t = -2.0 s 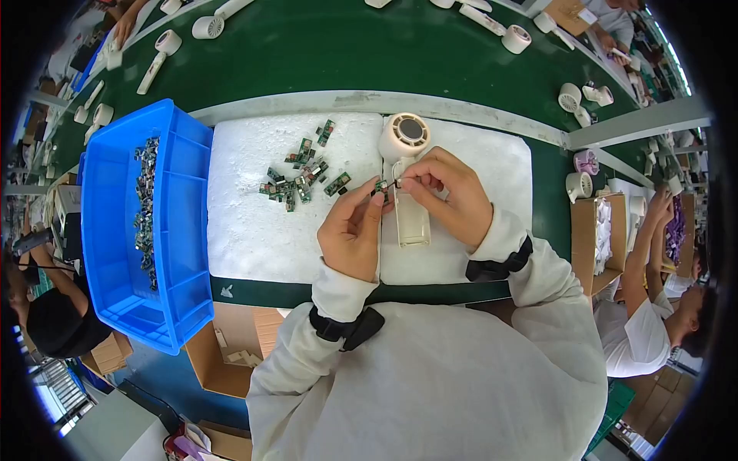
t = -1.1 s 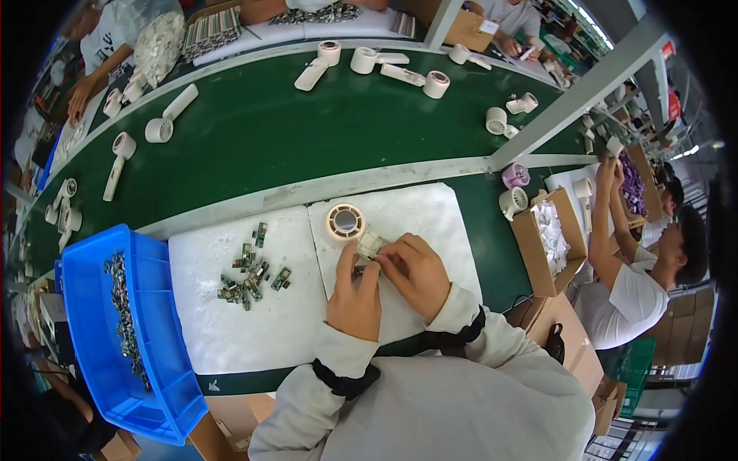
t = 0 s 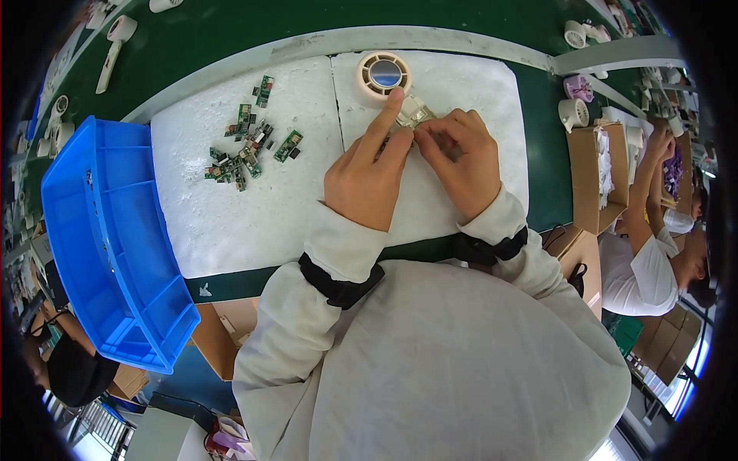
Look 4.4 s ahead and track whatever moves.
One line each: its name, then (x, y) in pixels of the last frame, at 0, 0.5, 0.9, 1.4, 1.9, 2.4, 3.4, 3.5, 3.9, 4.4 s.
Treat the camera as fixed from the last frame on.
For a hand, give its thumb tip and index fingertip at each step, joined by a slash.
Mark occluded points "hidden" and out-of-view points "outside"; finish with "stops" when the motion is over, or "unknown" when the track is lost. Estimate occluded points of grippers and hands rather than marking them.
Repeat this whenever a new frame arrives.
white handheld fan housing: (404, 106) (384, 130) (375, 126) (366, 131) (365, 134) (365, 137) (361, 142) (360, 140) (360, 146) (362, 149)
small green circuit board: hidden (358, 147) (346, 142) (331, 144) (329, 143) (327, 143) (325, 145) (325, 145) (324, 145) hidden
left hand: (401, 151)/(401, 139) (359, 157)/(356, 142) (357, 170)/(359, 152) (336, 163)/(332, 156) (335, 159)/(328, 158) (332, 168)/(327, 168) (330, 167)/(324, 170) (328, 170)/(323, 171) (327, 161)/(315, 165) (330, 176)/(323, 170)
right hand: (422, 141)/(423, 133) (425, 158)/(419, 134) (370, 114)/(345, 81) (361, 123)/(353, 86) (362, 122)/(359, 90) (361, 126)/(360, 97) (357, 125)/(359, 100) (357, 125)/(357, 101) (360, 126)/(358, 103) (347, 177)/(337, 166)

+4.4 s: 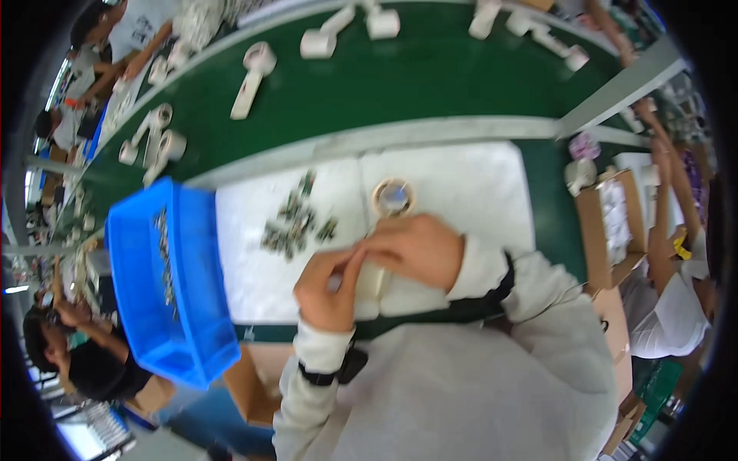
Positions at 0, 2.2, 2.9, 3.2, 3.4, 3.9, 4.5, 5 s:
white handheld fan housing: (383, 236) (402, 229) (402, 215) (405, 219) (405, 217) (402, 218) (400, 81) (296, 112)
white handheld fan housing: (484, 17) (484, 17) (484, 17) (484, 17) (484, 17) (484, 17) (484, 17) (561, 40)
small green circuit board: hidden (374, 236) (385, 230) (390, 233) (393, 233) (384, 233) hidden hidden
left hand: (358, 257)/(352, 252) (373, 243)/(374, 227) (384, 242)/(385, 221) (387, 247)/(388, 225) (388, 249)/(387, 225) (381, 253)/(378, 226) (339, 248)/(341, 226) (347, 269)/(353, 249)
right hand: (370, 259)/(363, 250) (390, 252)/(390, 245) (406, 234)/(400, 224) (408, 238)/(404, 229) (411, 238)/(405, 228) (401, 247)/(396, 238) (423, 75)/(420, 75) (539, 50)/(548, 50)

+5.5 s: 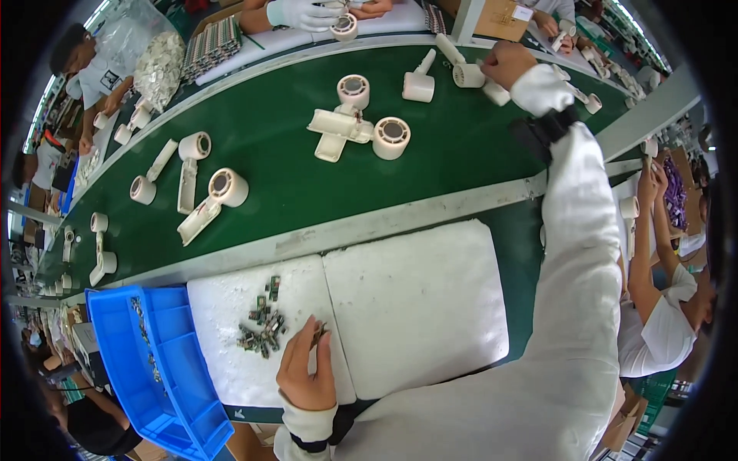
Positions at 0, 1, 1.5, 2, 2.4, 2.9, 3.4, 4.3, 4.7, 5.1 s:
white handheld fan housing: (496, 88) (325, 343) (321, 347) (318, 353) (314, 361) (318, 358) (307, 365) (303, 369) (315, 359) (316, 366)
small green circuit board: (318, 333) (339, 389) (303, 359) (312, 345) (316, 353) (320, 360) (308, 358) stops
left hand: (320, 341)/(315, 324) (349, 385)/(344, 376) (320, 363)/(308, 348) (321, 351)/(313, 331) (321, 358)/(317, 341) (324, 366)/(319, 350) (315, 362)/(312, 343) (324, 363)/(314, 347) (321, 371)/(313, 354) (315, 369)/(306, 352)
right hand: (480, 68)/(486, 60) (348, 348)/(330, 342) (337, 342)/(329, 333) (337, 343)/(329, 335) (335, 352)/(330, 343) (338, 353)/(329, 348) (335, 356)/(321, 357) (336, 354)/(333, 350) (332, 364)/(333, 357) (327, 359)/(327, 351)

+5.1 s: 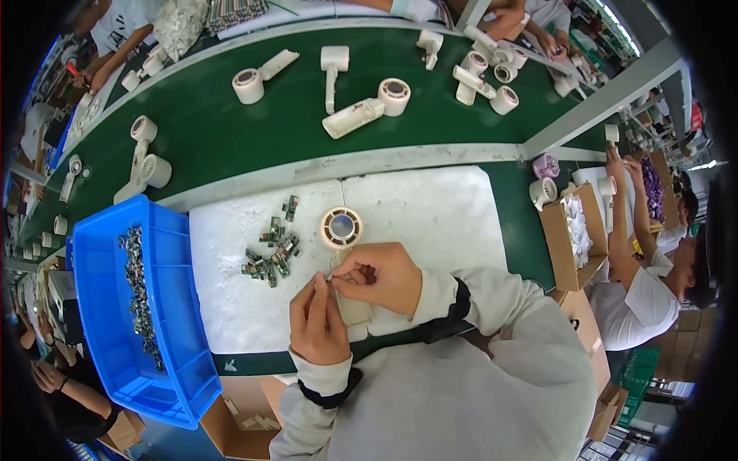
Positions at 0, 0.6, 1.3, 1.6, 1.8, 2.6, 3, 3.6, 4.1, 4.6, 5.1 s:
white handheld fan housing: (371, 109) (371, 109) (371, 109) (371, 109) (371, 109) (371, 109) (230, 101) (342, 237) (370, 248) (358, 245) (357, 244)
white handheld fan housing: (348, 260) (353, 254) (447, 161) (478, 102) (470, 97) (477, 55) (477, 55) (477, 55) (477, 55) (477, 55) hidden
small green circuit board: (327, 279) (326, 265) (423, 137) (466, 90) hidden hidden hidden hidden hidden hidden hidden
small green circuit board: hidden hidden hidden hidden hidden hidden hidden hidden (264, 313) (323, 268) (322, 261)
left hand: (325, 299)/(319, 274) (324, 284)/(318, 259) (291, 250)/(266, 214) (263, 259)/(252, 241) (263, 269)/(258, 257) (283, 293)/(274, 277) (294, 286)/(281, 272) (301, 305)/(278, 281) (273, 307)/(254, 307) (336, 278)/(314, 260) (330, 269)/(313, 244)
right hand: (339, 285)/(340, 275) (338, 271)/(339, 254) (453, 146)/(438, 126) (474, 96)/(473, 86) (450, 92)/(453, 83) (404, 67)/(391, 41) (265, 76)/(248, 48) (342, 194)/(332, 167) (374, 264)/(358, 253) (352, 254)/(344, 248) (349, 260)/(345, 253)

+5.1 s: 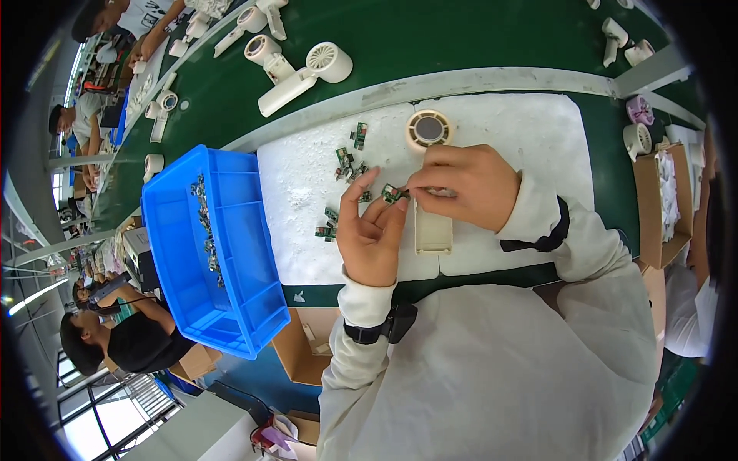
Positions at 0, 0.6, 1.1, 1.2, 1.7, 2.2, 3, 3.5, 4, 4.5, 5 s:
white handheld fan housing: (431, 176) (431, 181) (423, 185) (416, 187) (419, 189) (427, 189) (416, 197) (511, 3) outside stops
white handheld fan housing: (308, 78) (308, 78) (308, 78) (308, 78) (308, 78) (308, 78) (308, 78) (308, 78) (440, 55) (461, 163) (457, 174)
small green circuit board: (393, 194) (400, 194) (398, 185) (391, 188) (395, 196) (403, 193) (404, 190) outside hidden hidden hidden
small green circuit board: hidden hidden hidden hidden hidden hidden (355, 258) (365, 254) (366, 246) (398, 229) (437, 241)
left hand: (402, 203)/(384, 175) (401, 209)/(392, 183) (398, 200)/(386, 177) (395, 202)/(385, 179) (394, 205)/(386, 186) (405, 205)/(395, 183) (406, 216)/(396, 186) (372, 259)/(362, 241) (364, 246)/(367, 234) (405, 236)/(396, 215) (446, 247)/(445, 224)
right hand: (423, 194)/(419, 186) (422, 196)/(420, 190) (426, 193)/(417, 186) (431, 202)/(419, 193) (421, 202)/(411, 192) (421, 190)/(419, 183) (425, 197)/(424, 192) outside (464, 64)/(445, 12) (437, 148)/(437, 117) (440, 204)/(430, 188)

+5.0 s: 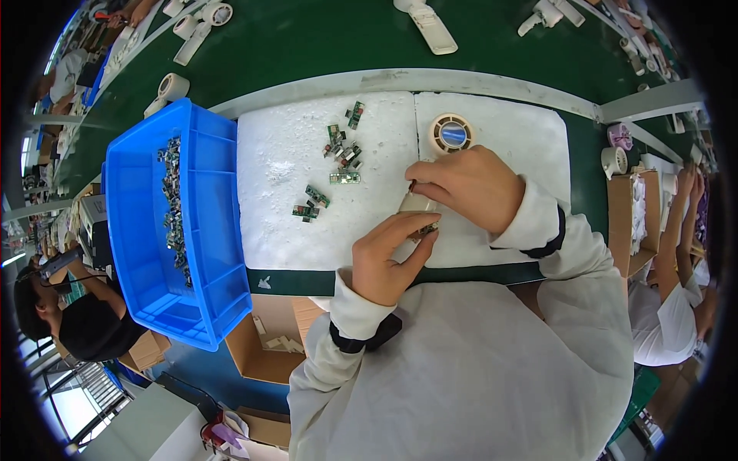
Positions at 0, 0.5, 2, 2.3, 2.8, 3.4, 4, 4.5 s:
white handheld fan housing: (436, 173) (431, 167) (437, 195) (432, 183) (432, 186) (428, 188) (427, 4) outside
white handheld fan housing: (426, 21) (426, 21) (426, 21) (426, 21) (426, 21) (426, 21) (426, 21) (529, 34)
small green circuit board: (424, 230) (407, 211) (415, 214) (403, 195) (408, 195) (409, 200) (408, 62) outside
small green circuit board: (306, 212) (306, 212) (306, 212) (306, 212) (306, 212) (306, 212) (306, 212) (303, 230)
left hand: (429, 238)/(433, 215) (410, 220)/(407, 193) (407, 219)/(412, 195) (398, 205)/(397, 180) (406, 212)/(402, 186) (404, 219)/(406, 194) (313, 234)/(295, 212) (309, 239)/(310, 218)
right hand: (427, 196)/(419, 178) (419, 180)/(419, 172) (429, 212)/(429, 202) (425, 198)/(423, 188) (432, 198)/(431, 191) (425, 213)/(425, 204) (468, 21)/(464, 9) (539, 67)/(541, 55)

